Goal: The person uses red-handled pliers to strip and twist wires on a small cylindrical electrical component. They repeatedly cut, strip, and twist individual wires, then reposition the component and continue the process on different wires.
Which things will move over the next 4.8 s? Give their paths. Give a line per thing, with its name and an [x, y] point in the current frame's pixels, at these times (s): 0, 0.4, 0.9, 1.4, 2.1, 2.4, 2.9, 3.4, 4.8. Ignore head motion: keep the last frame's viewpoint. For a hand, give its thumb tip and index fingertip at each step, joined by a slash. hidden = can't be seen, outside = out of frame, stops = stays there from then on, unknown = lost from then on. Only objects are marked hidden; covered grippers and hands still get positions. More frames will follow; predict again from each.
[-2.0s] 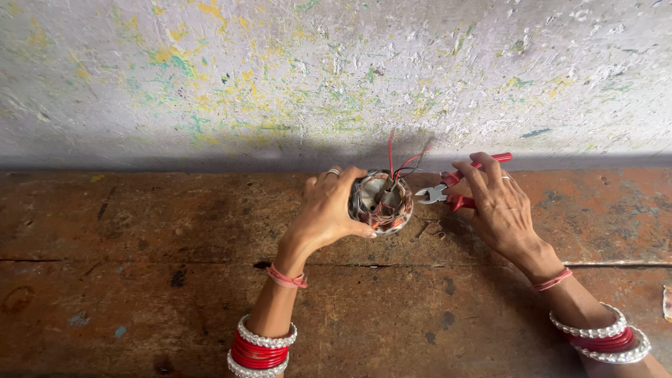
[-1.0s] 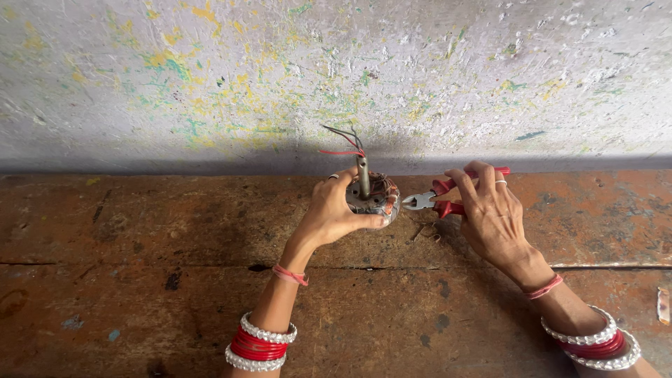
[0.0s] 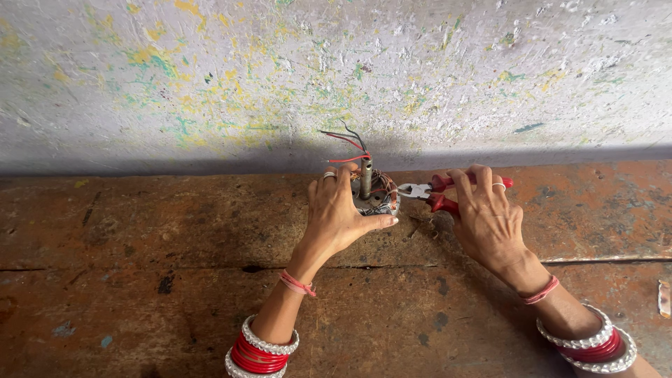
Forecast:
red-handled pliers: [440, 192] [440, 194] [440, 196] [440, 197] [439, 203] [439, 206] [443, 205] [446, 218] [458, 208]
left hand: [393, 226]/[354, 169] [391, 226]/[356, 169] [395, 227]/[355, 166] [390, 231]/[358, 164] [390, 229]/[366, 179] [390, 228]/[374, 187] [392, 234]/[372, 171] [392, 229]/[371, 173] [391, 232]/[378, 171]
right hand: [456, 208]/[456, 170] [462, 207]/[454, 175] [462, 212]/[455, 175] [454, 203]/[454, 175] [436, 209]/[461, 193] [440, 209]/[458, 199] [448, 208]/[439, 201] [449, 235]/[447, 201] [404, 220]/[407, 210]

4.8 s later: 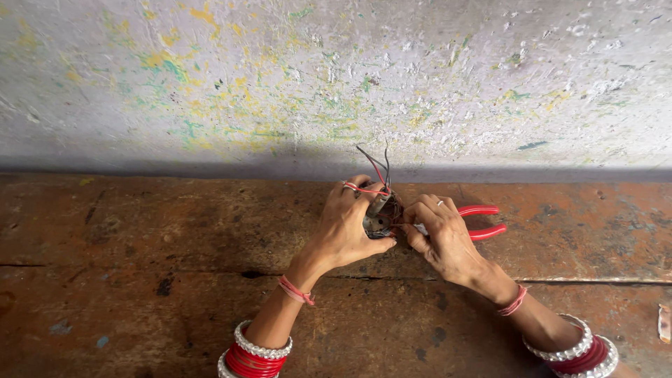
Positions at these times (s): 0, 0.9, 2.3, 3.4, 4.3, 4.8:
left hand: [392, 243]/[382, 182] [379, 217]/[378, 193] [377, 220]/[373, 224] [395, 250]/[383, 190] [394, 248]/[380, 191] [392, 247]/[388, 195]
right hand: [406, 232]/[409, 223] [407, 236]/[405, 217] [389, 238]/[388, 217] [415, 223]/[411, 208] [414, 228]/[412, 216] [410, 232]/[411, 219]

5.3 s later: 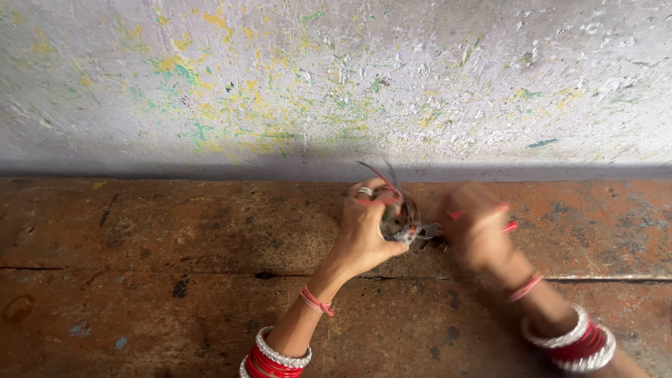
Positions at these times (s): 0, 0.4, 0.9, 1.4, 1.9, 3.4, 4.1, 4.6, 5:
red-handled pliers: [462, 226] [462, 226] [462, 226] [462, 226] [462, 226] [476, 192] [468, 202] [462, 204] [471, 208]
left hand: [406, 249]/[393, 215] [400, 241]/[387, 208] [404, 244]/[396, 202] [404, 243]/[395, 211] [402, 244]/[393, 212] [415, 235]/[401, 231] [406, 245]/[393, 231] [393, 250]/[378, 171] [400, 260]/[373, 184]
right hand: [446, 205]/[441, 205] [446, 210]/[440, 202] [426, 229]/[426, 218] [424, 229]/[426, 221] [444, 202]/[444, 197] [486, 193]/[477, 175] [468, 207]/[462, 175] [479, 201]/[461, 173] [485, 199]/[465, 173]

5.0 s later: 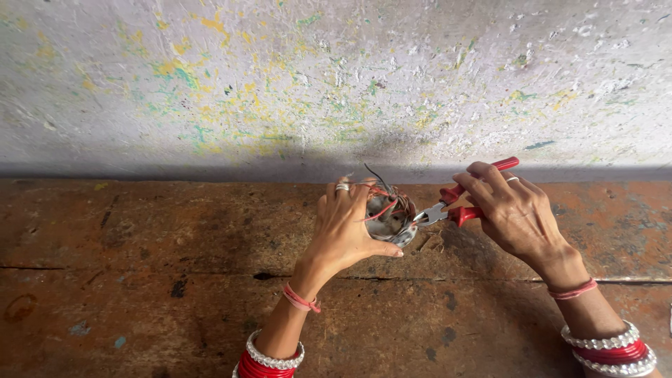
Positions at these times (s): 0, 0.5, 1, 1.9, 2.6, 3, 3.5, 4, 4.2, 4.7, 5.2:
round motor stator with shaft and wires: [388, 219] [382, 217] [384, 224] [401, 235] [408, 243] [408, 243] [411, 245] [411, 237] [413, 234] stops
red-handled pliers: [456, 206] [455, 197] [448, 199] [435, 200] [438, 205] [440, 207] [442, 204] [441, 202] [443, 201] [440, 202] [439, 207]
left hand: [397, 259]/[370, 184] [350, 198]/[348, 183] [373, 209]/[369, 188] [378, 222]/[382, 202] [390, 225]/[388, 205] [390, 226]/[390, 206] [405, 285]/[396, 198] [419, 276]/[391, 193] [419, 271]/[395, 187] [430, 274]/[401, 182] [433, 275]/[399, 183]
right hand: [481, 199]/[461, 172] [473, 199]/[468, 171] [464, 201]/[460, 169] [455, 205]/[448, 163] [462, 205]/[454, 168] [466, 202]/[457, 171] [473, 201]/[461, 163] [464, 204]/[455, 164] [461, 203]/[457, 161] [456, 209]/[450, 166] [441, 208]/[452, 180]

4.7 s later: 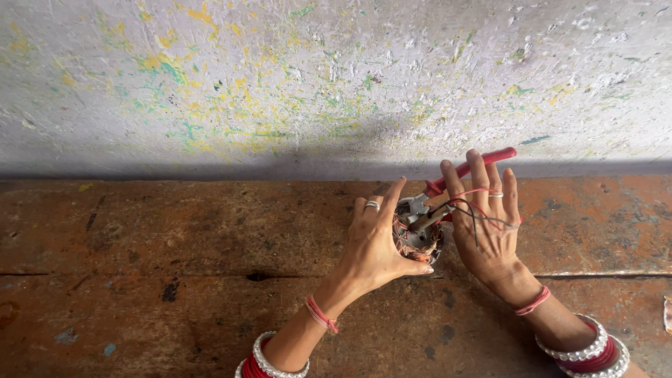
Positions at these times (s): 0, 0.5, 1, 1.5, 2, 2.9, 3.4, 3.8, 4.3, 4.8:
red-handled pliers: [439, 201] [438, 205] [444, 212] [447, 209] [448, 202] [471, 208] [473, 217] [488, 232] stops
left hand: [429, 273]/[399, 179] [432, 273]/[396, 181] [425, 273]/[395, 186] [423, 262]/[402, 195] [415, 264]/[407, 196] [402, 224]/[401, 220] [398, 223]/[399, 220] [393, 217]/[395, 214] [387, 211]/[385, 206] [432, 253]/[398, 180]
right hand: [454, 206]/[449, 163] [438, 206]/[450, 177] [437, 204]/[455, 196] [442, 210]/[450, 198] [455, 206]/[449, 195] [481, 219]/[463, 198] [472, 233]/[469, 207] [440, 247]/[420, 180] [421, 269]/[412, 193] [434, 232]/[422, 201]

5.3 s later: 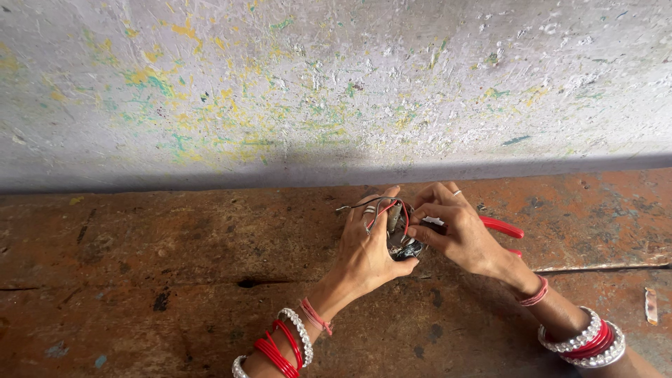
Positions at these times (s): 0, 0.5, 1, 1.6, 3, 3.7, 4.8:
round motor stator with shaft and wires: [399, 231] [380, 219] [378, 218] [376, 222] [386, 221] stops
left hand: [416, 263]/[394, 188] [396, 252]/[381, 188] [381, 235]/[372, 188] [386, 218]/[377, 200] [391, 228]/[391, 214] [393, 232]/[388, 224] [387, 230]/[375, 200]
right hand: [409, 236]/[412, 226] [471, 210]/[443, 221] [418, 232]/[415, 225] [403, 218]/[401, 211] [403, 224]/[418, 224] [436, 216]/[443, 195] [457, 238]/[444, 211]

